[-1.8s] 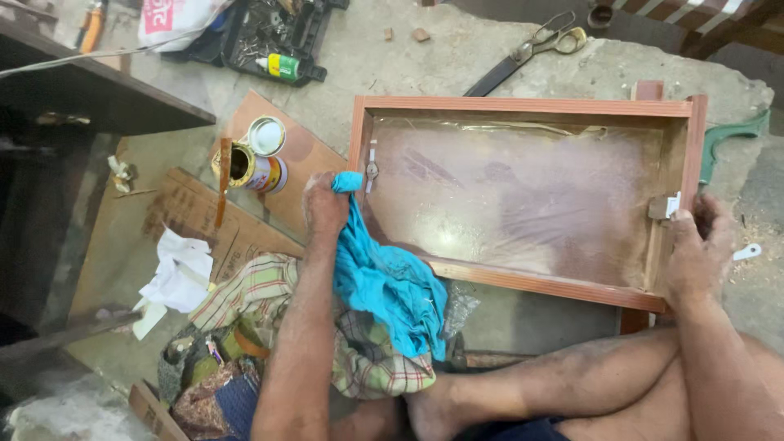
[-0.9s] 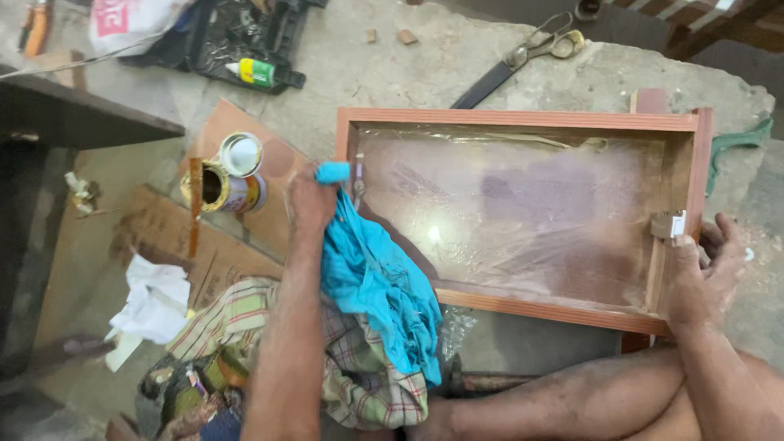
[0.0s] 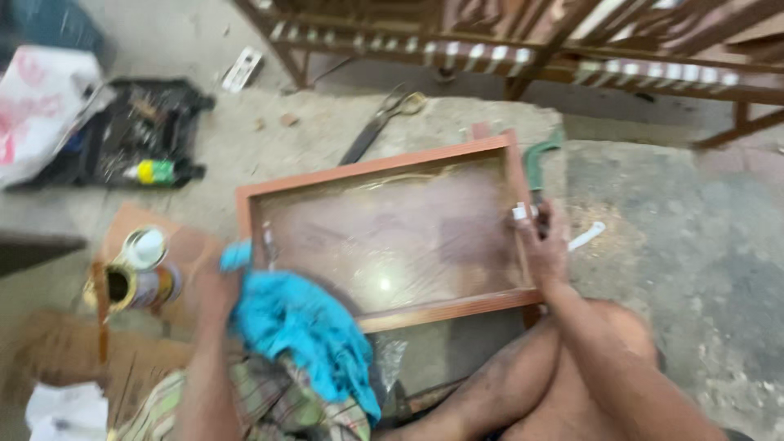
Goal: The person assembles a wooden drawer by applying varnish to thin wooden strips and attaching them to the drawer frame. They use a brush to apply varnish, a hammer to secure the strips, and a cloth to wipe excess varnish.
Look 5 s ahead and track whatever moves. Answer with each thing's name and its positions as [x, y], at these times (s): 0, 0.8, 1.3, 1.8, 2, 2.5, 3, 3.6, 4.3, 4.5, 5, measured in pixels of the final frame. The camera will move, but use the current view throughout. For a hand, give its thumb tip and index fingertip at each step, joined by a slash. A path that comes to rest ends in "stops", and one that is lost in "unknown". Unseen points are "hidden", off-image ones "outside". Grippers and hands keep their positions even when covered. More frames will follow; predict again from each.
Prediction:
turquoise cloth: [300, 328] [477, 258] [445, 191] [423, 252] [379, 260] [352, 257] [354, 260] [389, 291] outside outside outside
left hand: [236, 266]/[224, 268] [497, 137]/[489, 131] [494, 128]/[497, 119] [381, 153]/[383, 150] [285, 182]/[288, 180] [260, 182]/[247, 185] [261, 192]/[244, 199] [293, 295]/[276, 299] outside outside outside
right hand: [522, 218]/[547, 197] [516, 215]/[544, 190] [503, 218]/[530, 187] [515, 214]/[544, 185] [524, 218]/[556, 189] [524, 215]/[557, 187] [529, 220]/[559, 189] [549, 227]/[573, 208] [428, 355]/[444, 278] outside/[290, 410] outside

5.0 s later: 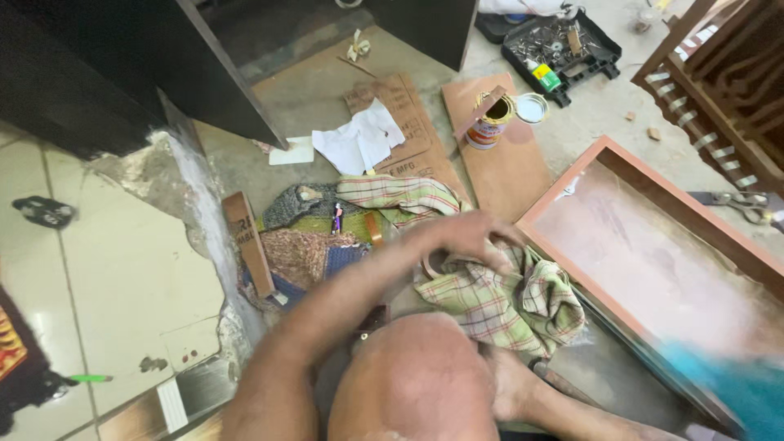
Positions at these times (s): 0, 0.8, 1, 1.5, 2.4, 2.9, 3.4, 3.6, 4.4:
turquoise cloth: [735, 386] outside outside stops
green plaid cloth: [490, 282] [482, 249] [469, 255] [458, 268] [458, 268] [487, 285] [534, 355] [534, 356] [460, 267]
yellow-handled knife: [377, 142] [377, 142] [377, 142] [377, 142] [402, 178] [475, 182] [470, 155] [470, 155] [435, 187]
left hand: [502, 274]/[518, 243] [433, 199]/[435, 170] [401, 236]/[389, 215] [385, 146]/[373, 142] [511, 224]/[503, 206] [450, 200]/[436, 184] [504, 321]/[511, 305] [442, 237]/[434, 235] [398, 199]/[385, 202]
right hand: [457, 397]/[446, 372] [711, 432]/[709, 397] [676, 334]/[684, 298] [624, 261]/[623, 258] [664, 343]/[726, 329] [542, 330]/[557, 294] [609, 389]/[605, 361] outside/[603, 409] [476, 283]/[457, 258]

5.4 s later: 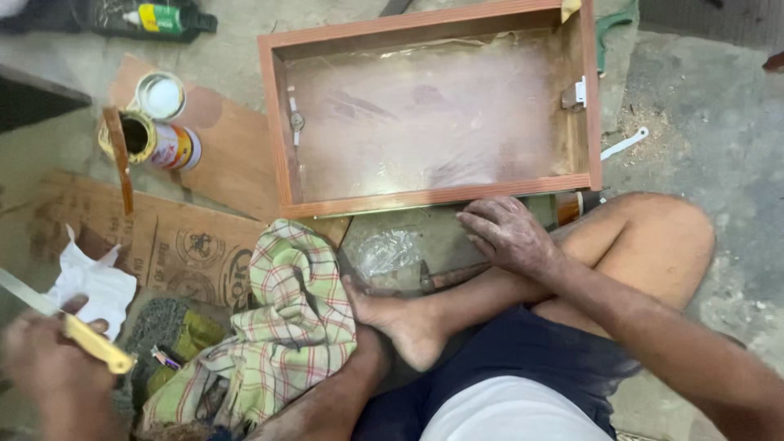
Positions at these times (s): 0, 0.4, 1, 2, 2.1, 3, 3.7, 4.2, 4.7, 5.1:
yellow-handled knife: [64, 321] [392, 147] [756, 87] [709, 137] [707, 140] [696, 130] [591, 147] [502, 148] [411, 154] [307, 154]
left hand: [94, 300]/[107, 305] [338, 168]/[336, 149] [570, 161]/[569, 158] [546, 175]/[548, 169] [543, 175]/[547, 169] [532, 175]/[533, 168] [464, 182]/[492, 168] [400, 188]/[429, 174] [323, 192]/[354, 178] [250, 188]/[282, 176]
right hand: [475, 240]/[463, 218] [481, 221]/[466, 191] [482, 229]/[473, 207] [493, 225]/[485, 194] [492, 226]/[486, 189] [560, 183]/[611, 126] [551, 185]/[605, 126] [554, 189]/[609, 133] [552, 196]/[605, 137] [551, 203]/[605, 145]

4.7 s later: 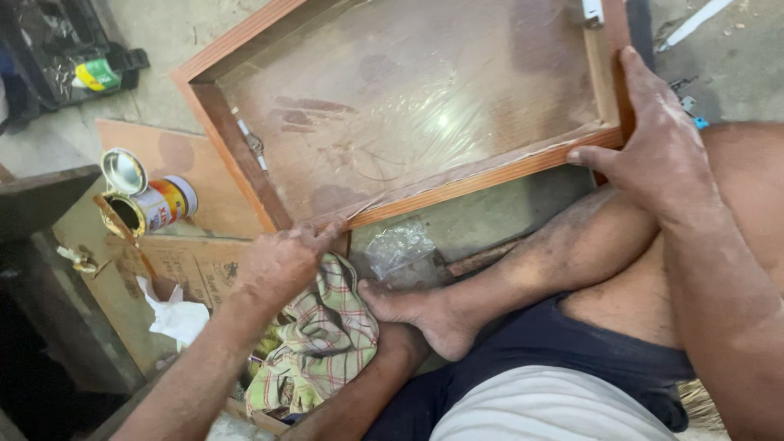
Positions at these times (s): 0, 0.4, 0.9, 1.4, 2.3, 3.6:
yellow-handled knife: [347, 218] [269, 243] [247, 222] [266, 244] [277, 243] [260, 73]
left hand: [305, 252]/[333, 221] [249, 267]/[275, 237] [232, 261]/[241, 229] [237, 268]/[262, 245] [263, 256]/[264, 248] [286, 112]/[255, 98]
right hand: [571, 159]/[636, 49] [578, 161]/[646, 52] [573, 162]/[636, 50] [605, 141]/[651, 46] [642, 101]/[641, 104] [587, 82]/[631, 14]

